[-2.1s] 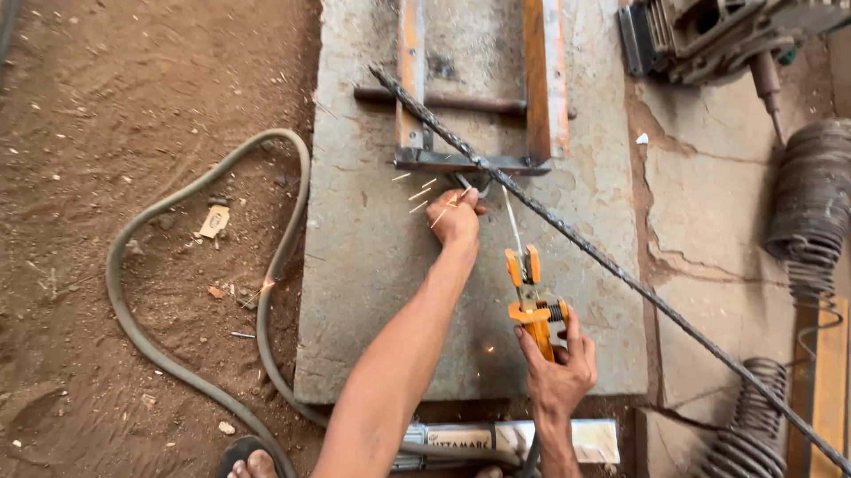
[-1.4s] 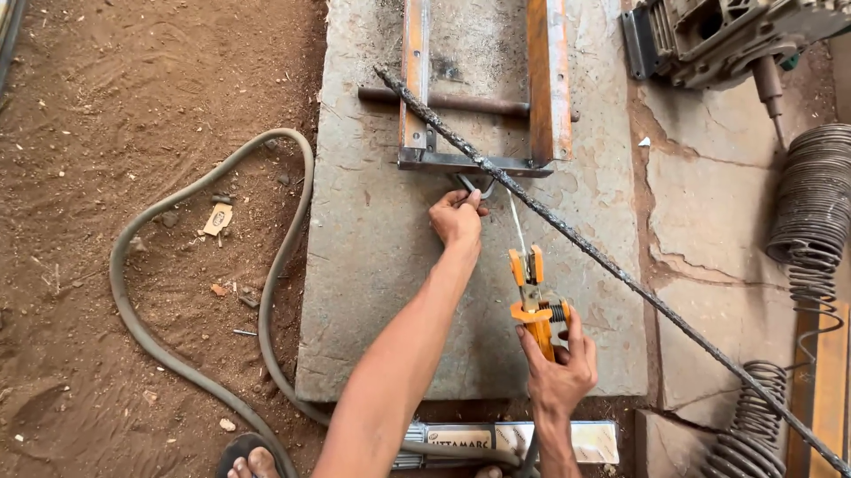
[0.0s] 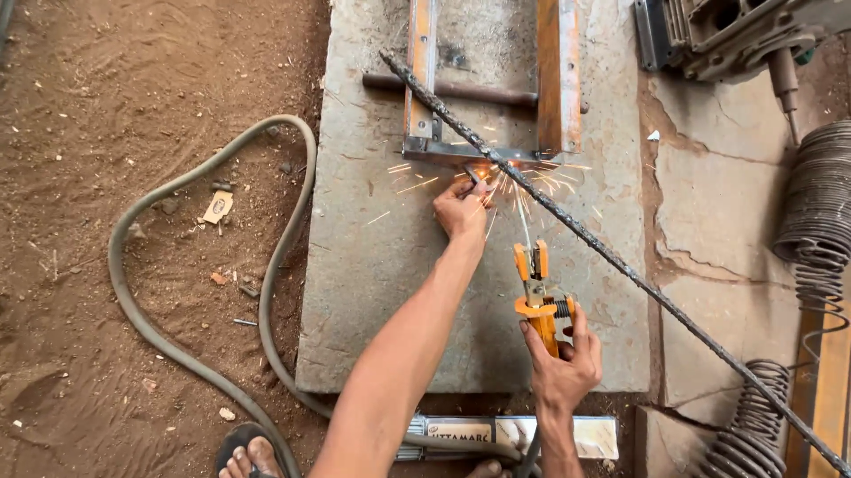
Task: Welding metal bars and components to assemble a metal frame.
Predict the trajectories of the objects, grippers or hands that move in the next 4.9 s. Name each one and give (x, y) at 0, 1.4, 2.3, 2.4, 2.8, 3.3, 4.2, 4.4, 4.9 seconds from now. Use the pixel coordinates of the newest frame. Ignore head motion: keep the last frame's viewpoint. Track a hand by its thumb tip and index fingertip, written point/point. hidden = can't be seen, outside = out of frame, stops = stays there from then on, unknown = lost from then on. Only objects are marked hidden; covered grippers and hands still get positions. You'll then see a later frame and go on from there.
orange electrode holder with welding rod: (537, 297) (542, 298) (542, 291) (542, 291) (551, 289) (529, 297) (552, 291) (551, 285) (542, 294)
small V-shaped bent metal rod: (484, 183) hidden (493, 180) (492, 179) (492, 180) (495, 178) (499, 173) (498, 170) (482, 180)
left hand: (482, 183)/(478, 183) (489, 183)/(467, 187) (492, 180)/(488, 183) (492, 179)/(487, 182) (492, 181)/(487, 183) (497, 180)/(491, 180) (496, 176)/(491, 172) (494, 171)/(487, 168) (487, 186)/(483, 182)
right hand: (528, 325)/(577, 302) (530, 324)/(576, 302) (529, 318)/(577, 298) (528, 318)/(577, 297) (536, 320)/(586, 299) (530, 324)/(579, 297) (540, 321)/(591, 299) (537, 313)/(589, 290) (533, 323)/(582, 298)

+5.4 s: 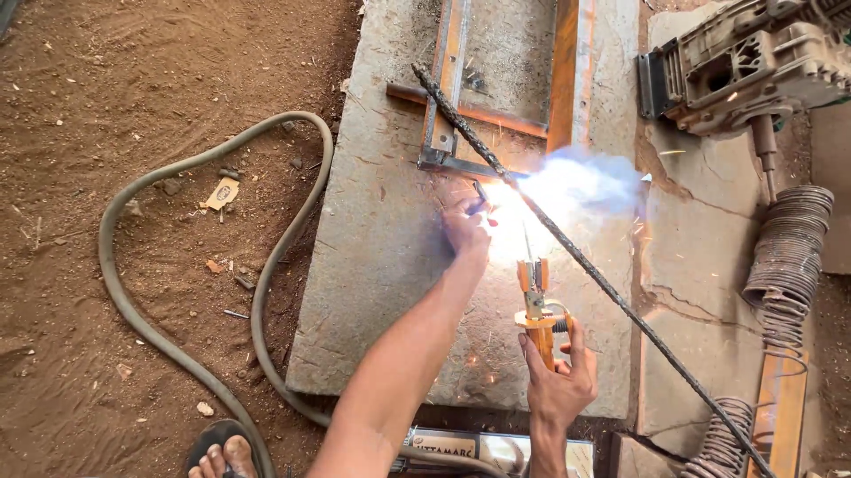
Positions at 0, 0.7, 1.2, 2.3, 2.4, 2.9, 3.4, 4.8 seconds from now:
small V-shaped bent metal rod: (484, 197) (493, 204) (493, 199) (498, 201) (498, 201) (499, 201) (494, 198) (525, 209)
left hand: (490, 205)/(488, 198) (494, 206)/(490, 200) (493, 201)/(491, 200) (497, 202)/(494, 203) (497, 202)/(494, 203) (499, 205)/(493, 203) (498, 204)/(495, 203) (468, 316)/(490, 323)

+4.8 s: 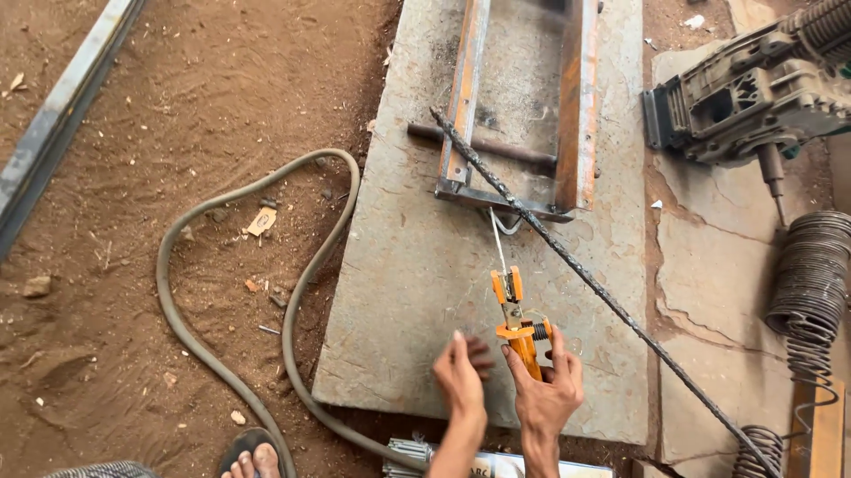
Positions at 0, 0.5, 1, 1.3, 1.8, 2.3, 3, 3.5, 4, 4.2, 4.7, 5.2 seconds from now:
left hand: (456, 334)/(478, 341) (487, 352)/(515, 359) (495, 354)/(522, 370) (498, 358)/(521, 374) (497, 353)/(520, 364) (502, 357)/(524, 367) (503, 360)/(524, 374) (500, 358)/(518, 369) (501, 356)/(523, 368) stops

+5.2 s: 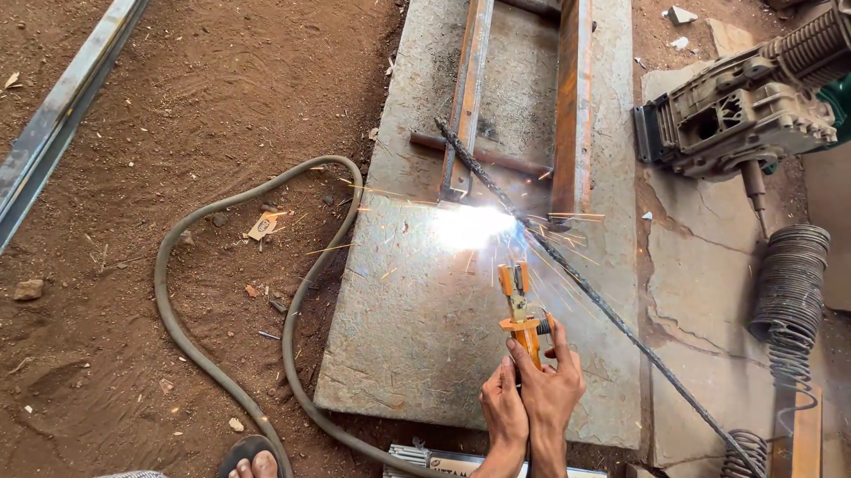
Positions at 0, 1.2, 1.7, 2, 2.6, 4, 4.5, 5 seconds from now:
orange electrode holder with welding rod: (519, 316) (521, 313) (524, 312) (525, 311) (528, 312) (536, 310) stops
left hand: (506, 360)/(527, 368) (510, 358)/(527, 362) (511, 357)/(531, 370) (511, 356)/(530, 370) (513, 356)/(527, 376) (520, 352)/(532, 367) stops
right hand: (513, 346)/(556, 321) (514, 344)/(556, 319) (516, 342)/(560, 317) (519, 341)/(561, 315) (522, 341)/(567, 320) (529, 343)/(575, 322) (529, 342)/(571, 322) (535, 343)/(578, 323)

